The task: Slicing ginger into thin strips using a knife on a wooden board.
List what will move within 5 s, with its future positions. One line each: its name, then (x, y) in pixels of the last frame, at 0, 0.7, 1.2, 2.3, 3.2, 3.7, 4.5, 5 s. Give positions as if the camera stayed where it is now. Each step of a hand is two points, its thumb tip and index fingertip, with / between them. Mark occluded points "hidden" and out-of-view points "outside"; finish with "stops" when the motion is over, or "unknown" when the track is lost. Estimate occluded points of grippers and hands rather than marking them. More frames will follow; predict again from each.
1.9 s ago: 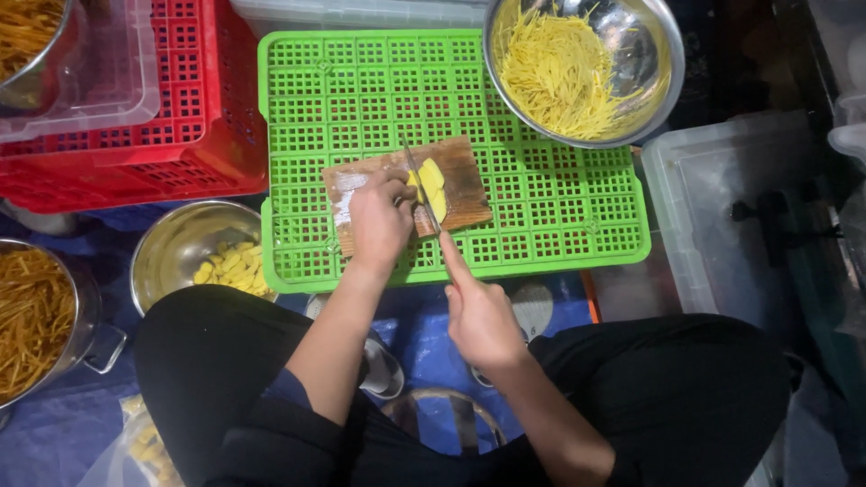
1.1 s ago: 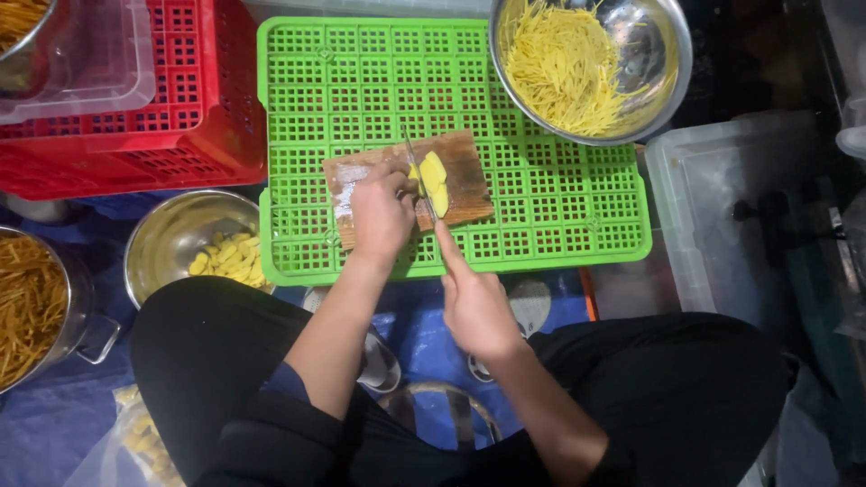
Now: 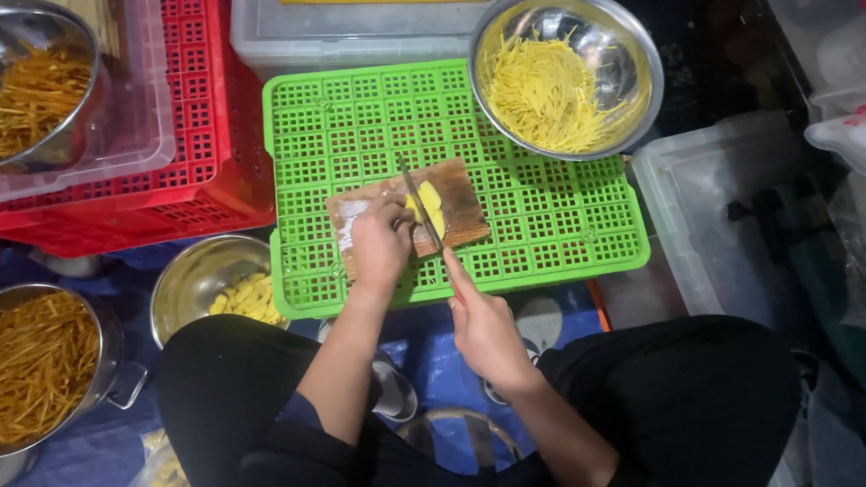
red-handled kitchen knife: (429, 226) (429, 231) (425, 225) (431, 227) (443, 235) (461, 224) (464, 243) (479, 250)
left hand: (411, 219)/(414, 219) (408, 220)/(412, 218) (409, 220)/(412, 217) (414, 219)/(413, 210) (367, 226)/(369, 220) (415, 189)/(420, 178) (400, 174)/(398, 172) (403, 161)/(405, 160)
right hand: (457, 307)/(448, 251) (457, 310)/(446, 252) (456, 301)/(441, 243) (452, 302)/(447, 243) (487, 294)/(465, 248) (503, 271)/(477, 236) (516, 281)/(485, 256) (533, 294)/(503, 257)

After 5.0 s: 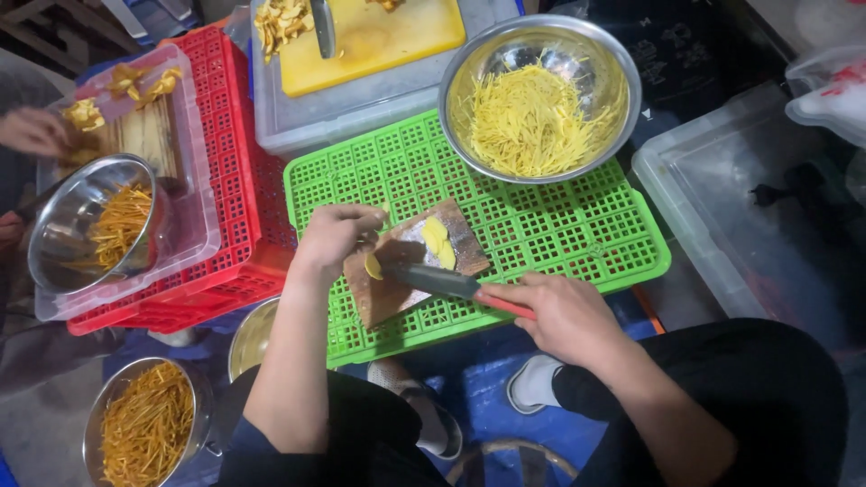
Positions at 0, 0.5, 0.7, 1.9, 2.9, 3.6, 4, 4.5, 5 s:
red-handled kitchen knife: (460, 287) (470, 277) (460, 279) (449, 294) (446, 293) (444, 298) (446, 298) (444, 299) (445, 329)
left hand: (379, 218)/(384, 216) (421, 266)/(418, 264) (407, 271)/(411, 270) (411, 285)/(406, 270) (399, 263)/(408, 262) (395, 266)/(395, 283) (392, 251)/(395, 270) (404, 265)/(399, 269) (395, 272)/(396, 265)
right hand: (520, 323)/(484, 290) (523, 316)/(496, 274) (511, 323)/(488, 283) (481, 349)/(458, 304) (484, 350)/(467, 297) (483, 355)/(463, 303) (486, 355)/(469, 304) (482, 356)/(464, 306) (486, 392)/(468, 339)

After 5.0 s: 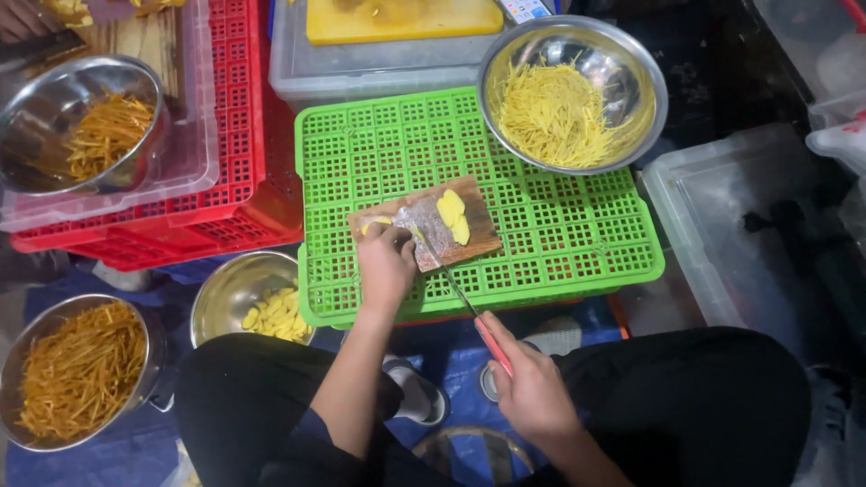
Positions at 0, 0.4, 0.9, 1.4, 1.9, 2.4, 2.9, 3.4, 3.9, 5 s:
red-handled kitchen knife: (463, 299) (465, 292) (450, 270) (447, 268) (444, 267) (437, 253) (453, 254) (446, 259) (444, 266) (438, 251)
right hand: (496, 365)/(485, 311) (499, 357)/(491, 305) (487, 327)/(469, 283) (483, 327)/(467, 284) (481, 326)/(466, 280) (469, 314)/(453, 265) (482, 308)/(467, 261) (481, 317)/(464, 270) (475, 322)/(459, 274) (471, 309)/(453, 260)

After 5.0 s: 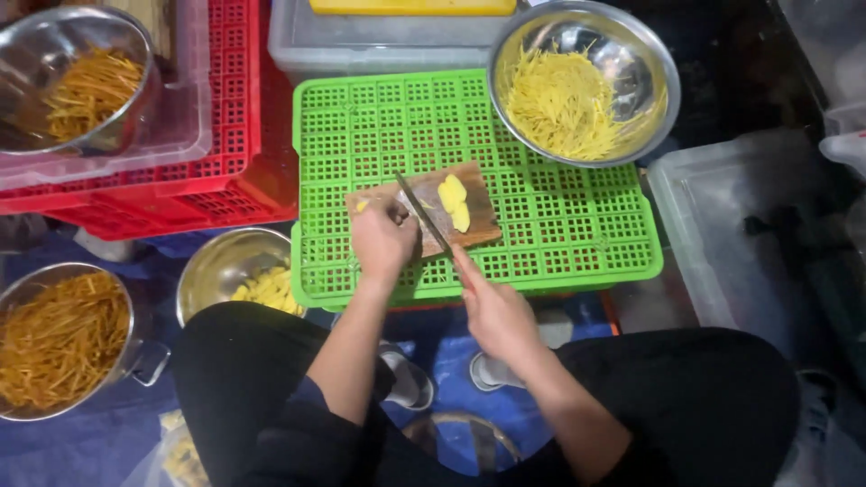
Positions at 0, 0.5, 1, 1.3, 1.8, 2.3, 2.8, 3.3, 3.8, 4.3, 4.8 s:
red-handled kitchen knife: (438, 237) (471, 240) (476, 278) (472, 285) (463, 280) (638, 185) (636, 197) (632, 206) (465, 268) (456, 261) (455, 259)
peeled ginger piece: (403, 218) (410, 219) (417, 220) (418, 220) (420, 213) (428, 206) (452, 200) (441, 214) (425, 230) (426, 222) (428, 222)
left hand: (410, 221)/(406, 215) (414, 221)/(428, 200) (413, 225)/(414, 217) (413, 221)/(416, 220) (412, 219)/(418, 217) (425, 201)/(426, 190) (435, 206)/(463, 189) (436, 217)/(431, 211) (415, 246)/(420, 229) (426, 237)/(425, 224) (434, 234)/(426, 235)
right hand: (468, 297)/(453, 247) (495, 299)/(485, 249) (493, 334)/(491, 288) (491, 335)/(492, 286) (483, 331)/(484, 285) (641, 254)/(651, 191) (653, 280)/(653, 226) (638, 276)/(647, 234) (488, 331)/(487, 280) (482, 325)/(474, 274) (475, 324)/(471, 275)

